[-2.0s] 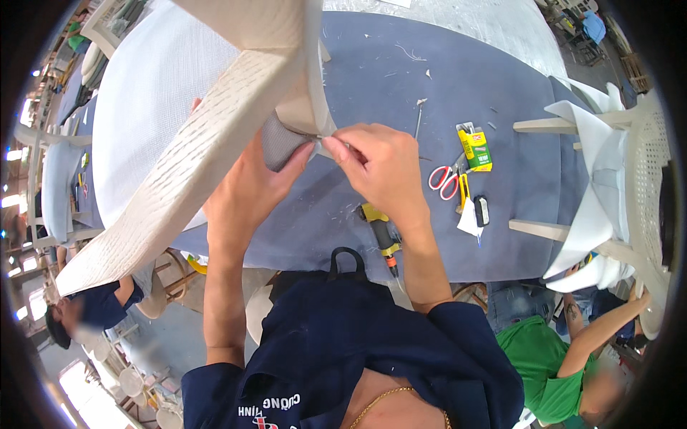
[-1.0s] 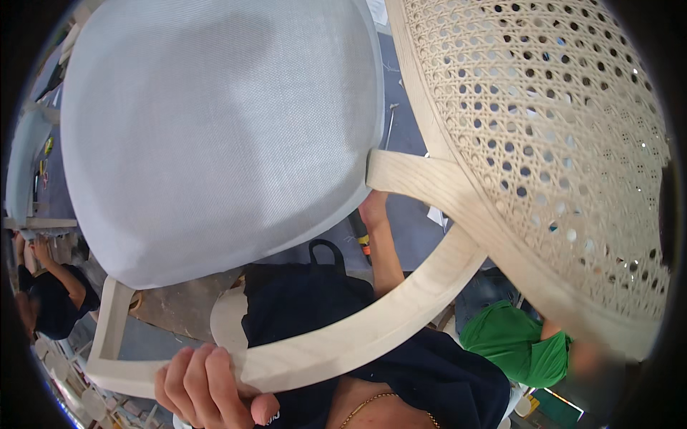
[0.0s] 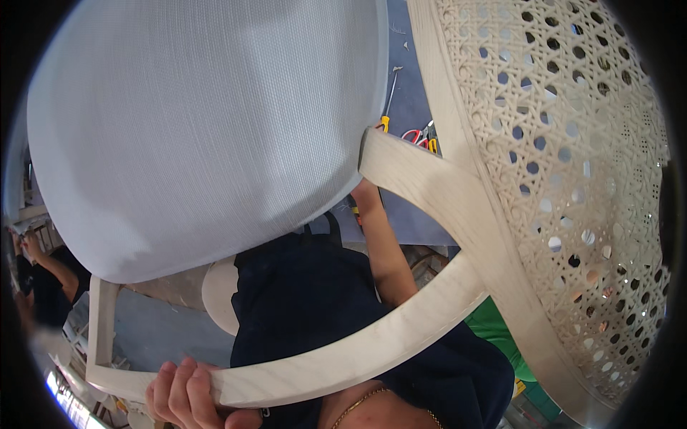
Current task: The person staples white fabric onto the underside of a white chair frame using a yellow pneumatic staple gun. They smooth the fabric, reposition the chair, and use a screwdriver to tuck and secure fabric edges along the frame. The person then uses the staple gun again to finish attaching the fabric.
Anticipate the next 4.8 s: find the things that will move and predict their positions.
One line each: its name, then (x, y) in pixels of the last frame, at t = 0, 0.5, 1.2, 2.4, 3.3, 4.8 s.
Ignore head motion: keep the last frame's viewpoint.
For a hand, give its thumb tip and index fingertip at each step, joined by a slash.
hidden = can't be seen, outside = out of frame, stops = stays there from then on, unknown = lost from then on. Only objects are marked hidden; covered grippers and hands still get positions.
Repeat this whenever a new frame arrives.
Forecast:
white wooden cane-back armchair with fabric seat: (301, 129) (294, 120) (256, 53) (178, 105) (171, 117) (206, 97)
thin metal tucking tool: hidden hidden hidden (238, 145) (200, 159) (206, 179)
left hand: outside/(195, 362) outside/(192, 364) (184, 417)/(156, 356) (197, 174)/(135, 161) (179, 184)/(145, 152) (319, 58)/(340, 54)
right hand: (367, 129)/(359, 130) (382, 119)/(371, 118) (401, 83)/(385, 82) (243, 150)/(256, 152) (207, 163)/(227, 170) (213, 195)/(226, 195)

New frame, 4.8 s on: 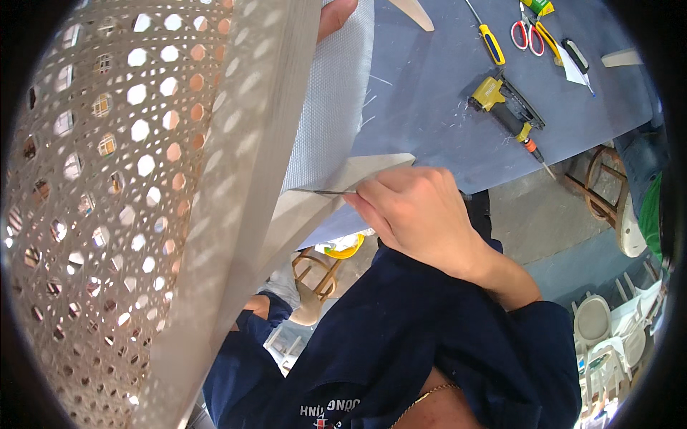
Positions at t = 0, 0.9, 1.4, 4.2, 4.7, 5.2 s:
white wooden cane-back armchair with fabric seat: (279, 123) (271, 128) (273, 131) hidden hidden (266, 157)
thin metal tucking tool: (338, 193) (329, 195) (349, 205) (340, 195) (340, 202) (340, 194)
right hand: (354, 205)/(369, 196) (334, 205)/(336, 218) (370, 220)/(365, 214) (352, 203)/(353, 202) (344, 212)/(341, 215) (347, 207)/(349, 212)

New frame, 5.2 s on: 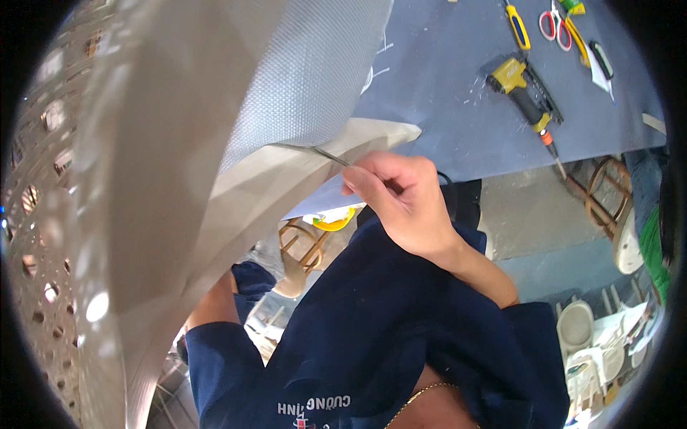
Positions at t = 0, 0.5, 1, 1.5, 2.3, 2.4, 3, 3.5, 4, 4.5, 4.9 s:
white wooden cane-back armchair with fabric seat: (247, 107) (267, 86) (245, 86) (245, 67) (246, 90) (249, 91) (268, 75) (262, 89) (289, 100) (306, 126) (314, 93)
thin metal tucking tool: (337, 160) (369, 116) (340, 116) (340, 121) (314, 139) (311, 142) (312, 141) (307, 138) (300, 146) (317, 140) (308, 140)
left hand: outside (368, 145)/(259, 198) (329, 112)/(247, 193) (328, 113)/(252, 190) (314, 133)/(248, 199) (310, 136)/(246, 199) (308, 131)/(241, 204) (309, 130)/(244, 206) (305, 136)/(243, 209) (309, 131)/(247, 222) (313, 124)/(249, 220)
right hand: (344, 177)/(345, 183) (391, 119)/(391, 112) (347, 118)/(388, 101) (354, 123)/(395, 108) (340, 140)/(362, 132) (338, 142)/(359, 133) (332, 137)/(358, 115) (343, 132)/(356, 116) (329, 141)/(339, 120) (343, 123)/(364, 105) (356, 133)/(358, 124)

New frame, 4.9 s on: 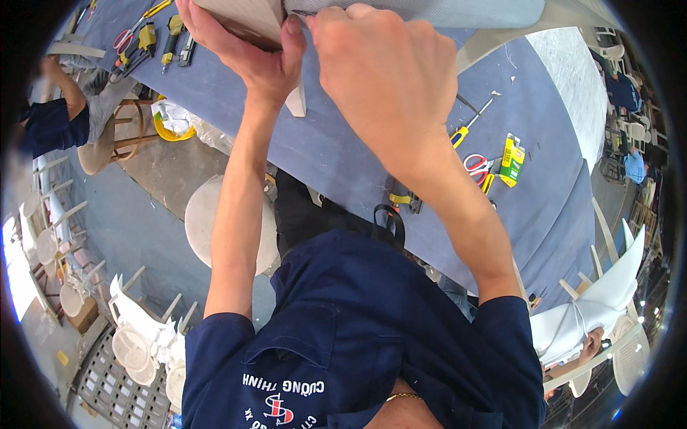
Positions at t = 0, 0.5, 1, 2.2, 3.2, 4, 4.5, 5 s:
white wooden cane-back armchair with fabric seat: (343, 4) (280, 5) outside outside outside outside outside outside
thin metal tucking tool: (304, 14) (293, 14) (308, 5) (309, 30) (395, 92) (514, 42) (500, 61) (473, 96)
left hand: (303, 17)/(182, 13) (301, 17)/(186, 2) (298, 10)/(178, 10) (316, 30)/(187, 8) (246, 51)/(173, 47) outside unknown
right hand: (331, 47)/(341, 44) (315, 39)/(335, 40) (322, 22)/(355, 39) (331, 57)/(343, 58) (367, 63)/(373, 71) (521, 48)/(496, 49) (468, 76)/(435, 79) (481, 113)/(477, 121)

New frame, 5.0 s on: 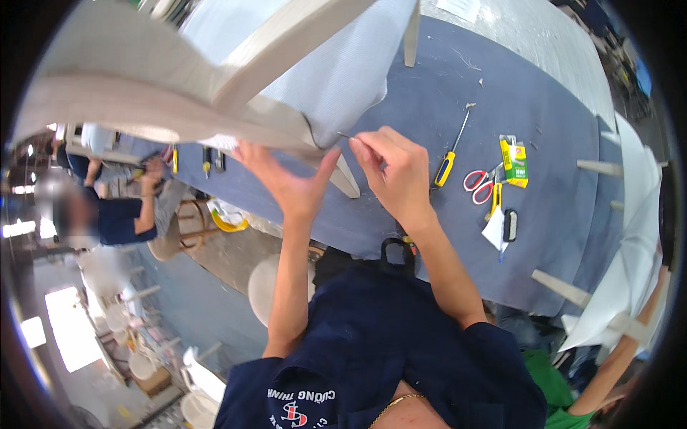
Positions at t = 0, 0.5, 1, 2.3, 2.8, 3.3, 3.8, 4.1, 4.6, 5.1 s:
white wooden cane-back armchair with fabric seat: (274, 75) (284, 84) (286, 72) (289, 62) (276, 69) (274, 68) (234, 97) (252, 103) (275, 76) (244, 94)
thin metal tucking tool: (347, 136) (331, 128) (328, 127) (325, 140) (323, 141) hidden hidden hidden hidden (276, 132)
left hand: (336, 151)/(252, 129) (341, 134)/(262, 113) (337, 138)/(272, 115) (325, 145)/(272, 93) (316, 144)/(270, 90) (316, 110)/(261, 92) (270, 160)/(231, 143) (278, 180)/(231, 134) (298, 159)/(232, 111) (290, 152)/(233, 102)
right hand: (357, 143)/(366, 149) (347, 138)/(358, 143) (337, 133)/(350, 134) (330, 152)/(336, 165) (327, 158)/(334, 155) (421, 98)/(420, 101) outside outside (347, 175)/(363, 153) (282, 134)/(278, 128)

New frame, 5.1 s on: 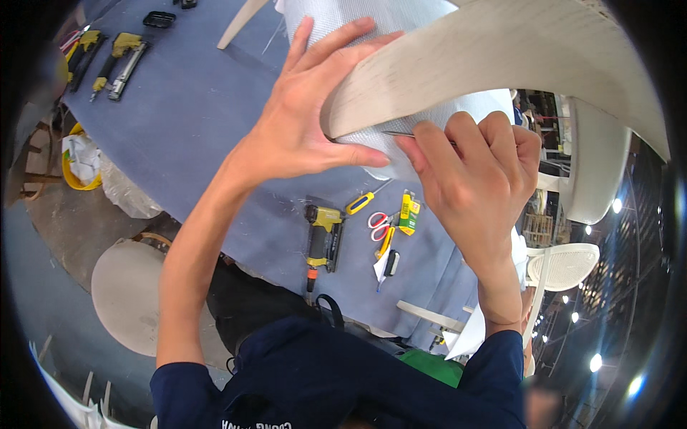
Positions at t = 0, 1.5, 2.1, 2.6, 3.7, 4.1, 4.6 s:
white wooden cane-back armchair with fabric seat: (419, 64) (403, 93) (398, 109) (391, 110) (420, 47) (400, 74) (383, 59)
left hand: (383, 161)/(390, 49) (375, 157)/(378, 50) (371, 155)/(372, 45) (381, 159)/(379, 47) (331, 125)/(291, 42) (311, 152)/(272, 69) (329, 173)/(284, 76)
right hand: (406, 142)/(433, 144) (389, 137)/(422, 131) (414, 140)/(435, 137) (417, 136)/(436, 136) (397, 191)/(436, 174) (396, 135)/(436, 81) (420, 128)/(421, 90)

